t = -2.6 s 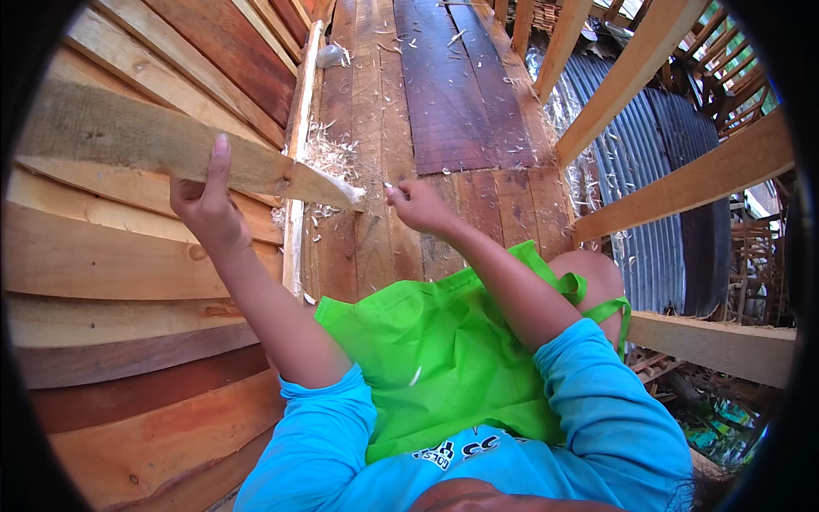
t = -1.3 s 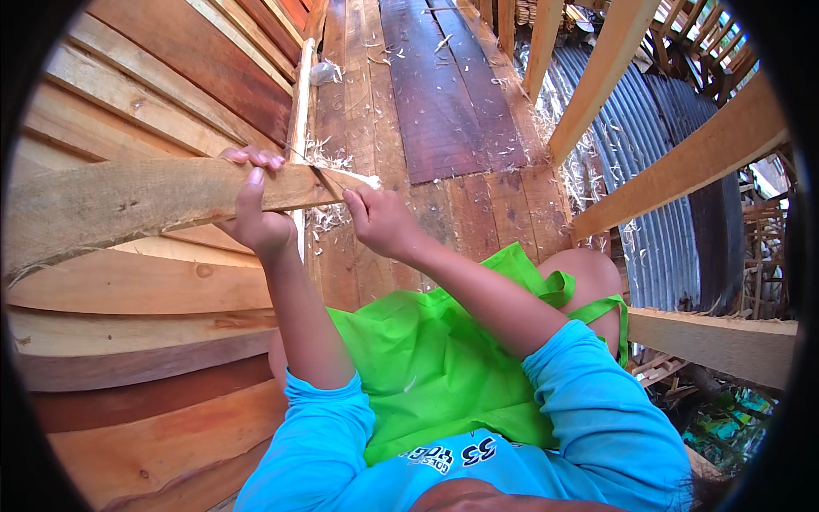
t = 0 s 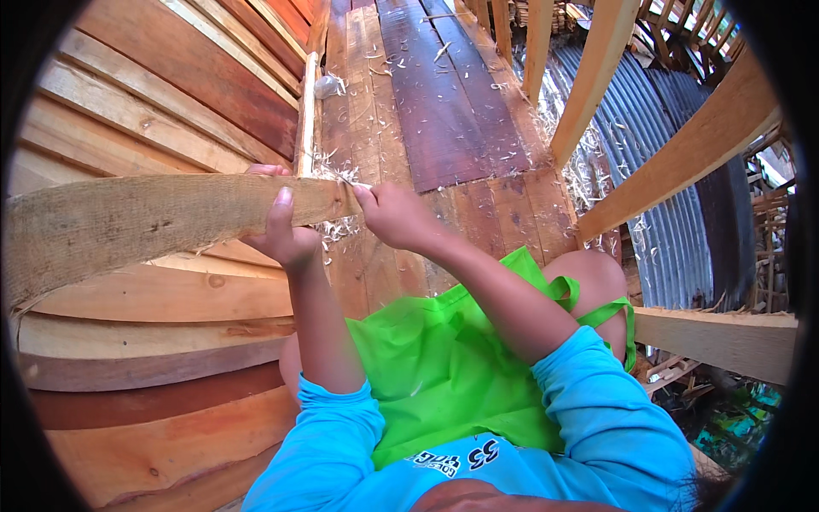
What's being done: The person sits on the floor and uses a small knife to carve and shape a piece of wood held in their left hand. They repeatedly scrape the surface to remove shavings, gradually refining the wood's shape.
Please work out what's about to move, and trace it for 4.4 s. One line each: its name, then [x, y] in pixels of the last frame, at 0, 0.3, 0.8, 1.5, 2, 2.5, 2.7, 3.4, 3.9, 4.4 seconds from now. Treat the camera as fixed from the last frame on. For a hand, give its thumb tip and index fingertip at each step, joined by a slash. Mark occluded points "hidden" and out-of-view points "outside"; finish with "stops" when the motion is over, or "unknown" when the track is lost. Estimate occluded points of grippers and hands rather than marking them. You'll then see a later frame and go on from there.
long wooden plank with tapered tip: [211, 209] [211, 209] [210, 209] [210, 208] [207, 212] [203, 206] [203, 207] [175, 242] [160, 256] [148, 268]
small carving knife: [349, 183] [333, 167] [352, 184] [354, 186] [350, 187] [368, 151] [376, 136] [439, 190] [441, 139] [443, 84]
left hand: [285, 196]/[253, 170] [283, 198]/[253, 170] [282, 198]/[253, 171] [280, 199]/[252, 172] [271, 201]/[245, 174] [264, 198]/[245, 167] [257, 201]/[242, 169] [209, 225]/[191, 201] [194, 238]/[175, 218] [181, 251]/[156, 234]
right hand: [358, 183]/[375, 210] [357, 182]/[370, 205] [363, 189]/[381, 215] [365, 194]/[377, 219] [363, 191]/[376, 214] [388, 171]/[398, 195] [397, 156]/[408, 180] [435, 203]/[443, 198] [524, 119]/[531, 123] [433, 99]/[449, 104]

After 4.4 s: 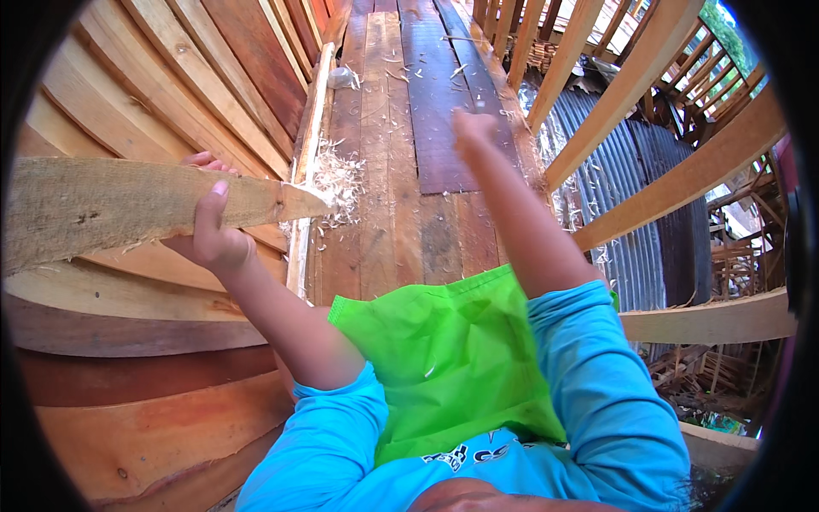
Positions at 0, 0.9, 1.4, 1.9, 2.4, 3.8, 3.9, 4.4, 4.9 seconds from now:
long wooden plank with tapered tip: [164, 200] [201, 148] [247, 151] [246, 174] [257, 158] [255, 166] [265, 156] [248, 167] [235, 181]
small carving knife: [467, 101] [410, 173] [415, 164] [403, 185] [388, 195] [382, 198] [403, 193] [390, 199] [357, 193]
left hand: [216, 187]/[182, 162] [281, 149]/[255, 125] [318, 148]/[286, 117] [305, 177]/[253, 116] [312, 174]/[291, 130] [279, 159]/[254, 133] [291, 152]/[266, 122] [274, 156]/[249, 134] [256, 160]/[231, 147]
right hand: [456, 113]/[467, 120] [425, 200]/[427, 207] [420, 183]/[426, 182] [412, 199]/[416, 197] [396, 210]/[399, 227] [387, 202]/[389, 217] [412, 200]/[412, 211] [396, 201]/[399, 222] [377, 208]/[386, 224]

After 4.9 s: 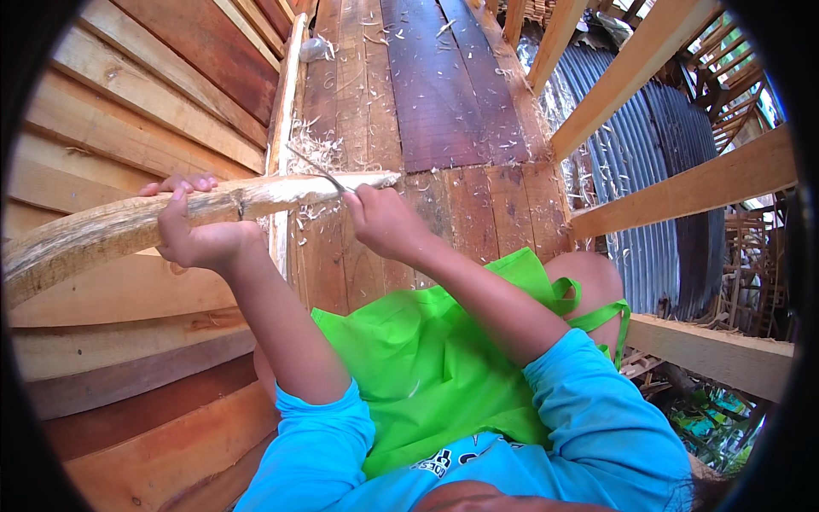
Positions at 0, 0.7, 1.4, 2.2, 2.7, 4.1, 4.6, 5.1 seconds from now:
long wooden plank with tapered tip: [166, 215] [173, 197] [168, 212] [169, 210] [167, 205] [168, 206] [168, 201] [165, 208]
small carving knife: [330, 178] [394, 172] [367, 179] [376, 175] [368, 171] [395, 172] [408, 174] [392, 175]
right hand: [352, 194]/[367, 209] [390, 183]/[397, 198] [375, 191]/[385, 210] [381, 177]/[389, 202] [377, 178]/[384, 192] [400, 177]/[404, 194] [397, 188]/[403, 196] [392, 185]/[399, 204]

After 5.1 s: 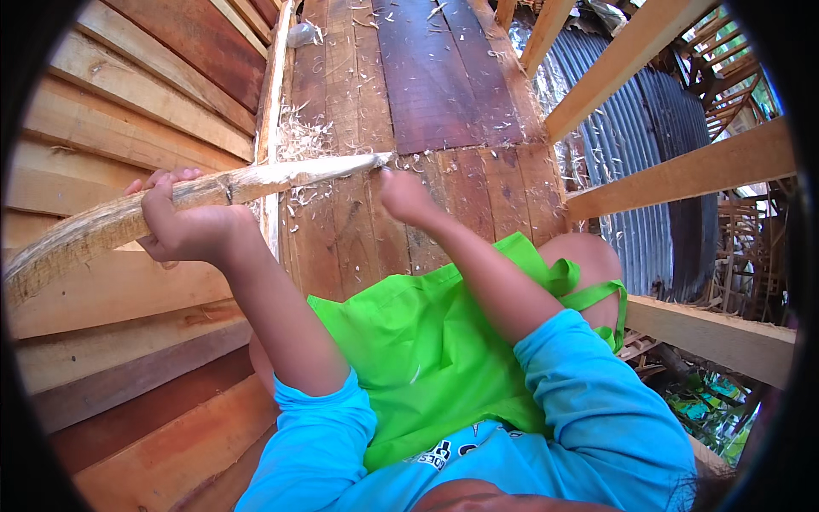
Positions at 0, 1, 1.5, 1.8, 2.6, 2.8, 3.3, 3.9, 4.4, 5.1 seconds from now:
long wooden plank with tapered tip: [151, 209] [125, 234] [116, 257] [116, 252] [114, 260] [118, 252] [122, 255] [130, 244] [135, 240] [140, 192]
small carving knife: [381, 164] [432, 169] [471, 160] [453, 167] [454, 176] [467, 168] [494, 152] [525, 133] [513, 143] [417, 150]
left hand: [166, 185]/[144, 185] [139, 194]/[124, 203] [121, 226]/[107, 235] [125, 220]/[110, 230] [120, 227]/[106, 238] [123, 221]/[108, 231] [123, 225]/[107, 229] [130, 220]/[115, 221] [130, 219]/[114, 220] [193, 180]/[162, 141]
right hand: [381, 174]/[390, 193] [448, 189]/[454, 193] [475, 177]/[482, 178] [466, 189]/[470, 187] [475, 193]/[481, 188] [483, 194]/[489, 191] [507, 165]/[510, 167] [500, 155]/[517, 158] [496, 159]/[528, 165] [420, 169]/[426, 160]

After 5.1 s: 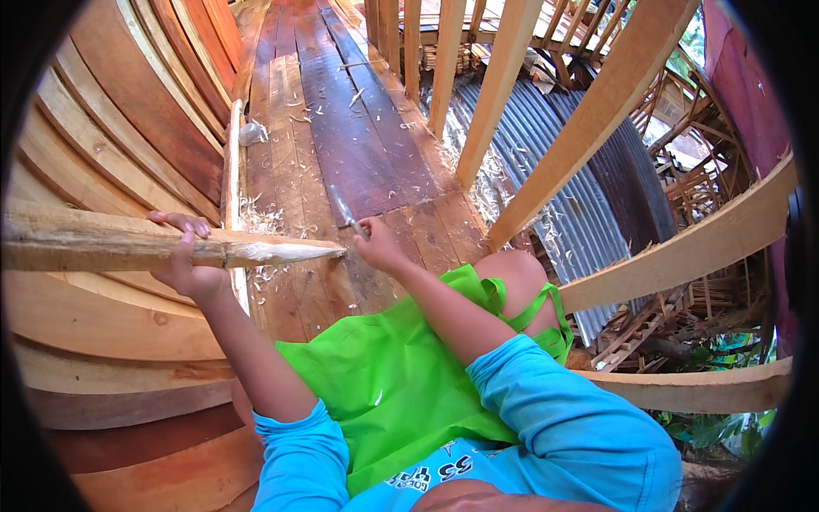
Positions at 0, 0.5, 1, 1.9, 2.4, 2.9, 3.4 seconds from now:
long wooden plank with tapered tip: [147, 243] [155, 230] [141, 234] [162, 231] [166, 227] [161, 234] [184, 191]
small carving knife: [351, 219] [325, 233] [322, 218] [298, 217] [307, 221] [307, 224] [294, 208]
left hand: [185, 237]/[163, 210] [199, 238]/[168, 193] [209, 241]/[189, 195] [201, 225]/[181, 197] [199, 212]/[185, 195] [189, 211]/[181, 197] [219, 178]/[210, 158]
right hand: [355, 234]/[360, 226] [329, 244]/[334, 240] [336, 231]/[340, 223] [315, 225]/[320, 223] [315, 223]/[326, 238] [319, 229]/[328, 243] [278, 246]/[295, 224]

